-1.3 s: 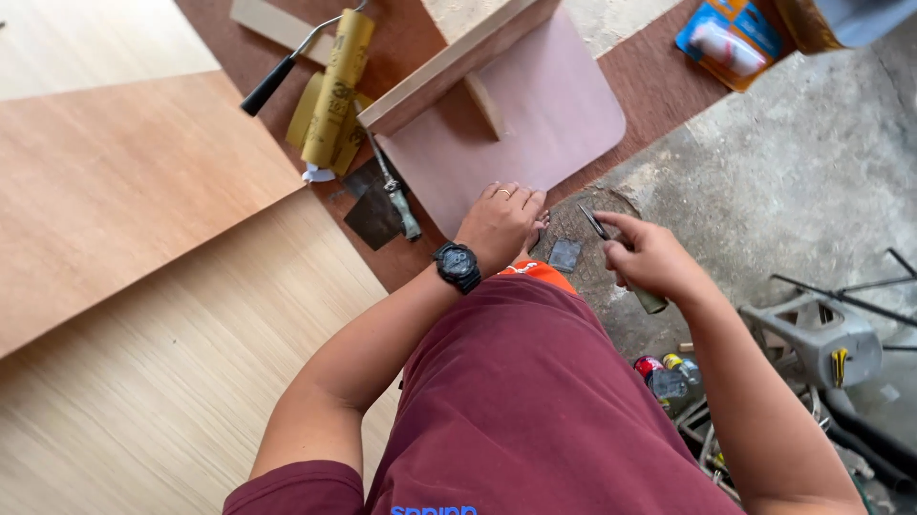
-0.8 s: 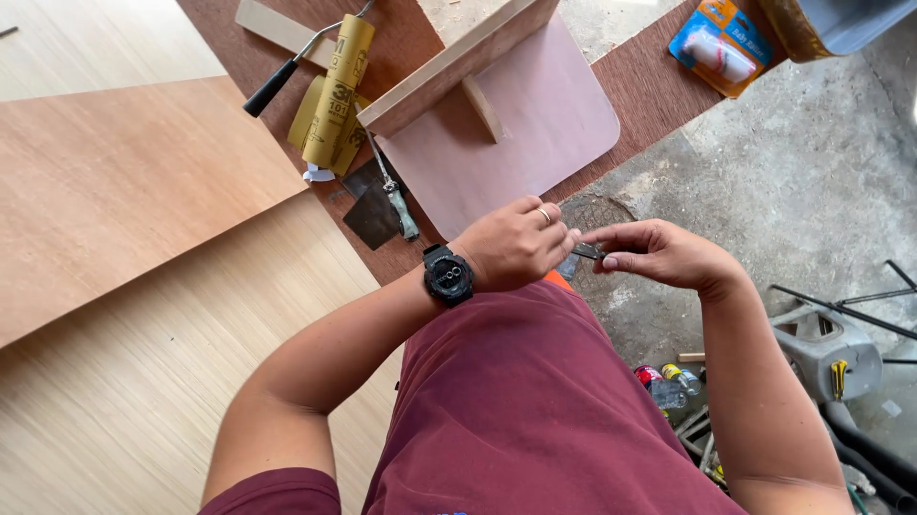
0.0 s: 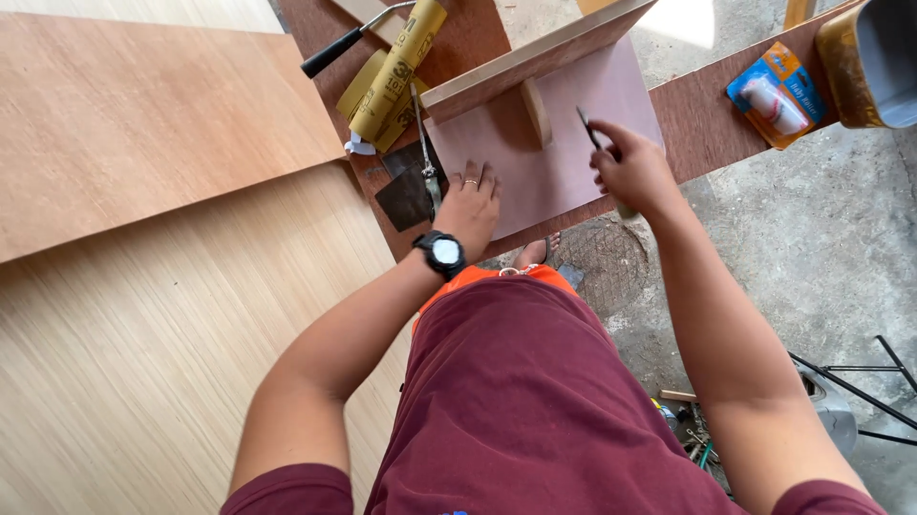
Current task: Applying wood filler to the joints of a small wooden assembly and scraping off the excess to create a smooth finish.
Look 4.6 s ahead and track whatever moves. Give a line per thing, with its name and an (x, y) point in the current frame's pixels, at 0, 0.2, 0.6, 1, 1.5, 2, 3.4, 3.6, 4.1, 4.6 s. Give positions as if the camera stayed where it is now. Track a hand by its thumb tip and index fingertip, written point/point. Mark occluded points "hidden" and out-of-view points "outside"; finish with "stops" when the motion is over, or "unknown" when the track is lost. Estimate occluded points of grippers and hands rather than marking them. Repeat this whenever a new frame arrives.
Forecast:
chisel with green handle: (603, 160) (572, 129) (560, 126) (619, 273) (577, 191) (600, 223) (563, 260) (532, 250) (473, 211) (380, 163)
left hand: (494, 205)/(497, 188) (495, 211)/(507, 182) (495, 210)/(507, 180) (491, 222)/(505, 181) (527, 236)/(541, 208) (526, 231)/(533, 212) (518, 206)/(518, 192) (470, 196)/(481, 195) (457, 249)/(459, 223) (390, 183)/(386, 168)
right hand: (598, 158)/(586, 126) (565, 127)/(560, 101) (557, 114)/(550, 120) (613, 263)/(598, 244) (570, 185)/(559, 165) (593, 212)/(578, 193) (540, 247)/(515, 222) (513, 242)/(488, 221) (463, 193)/(456, 183) (427, 190)/(420, 176)

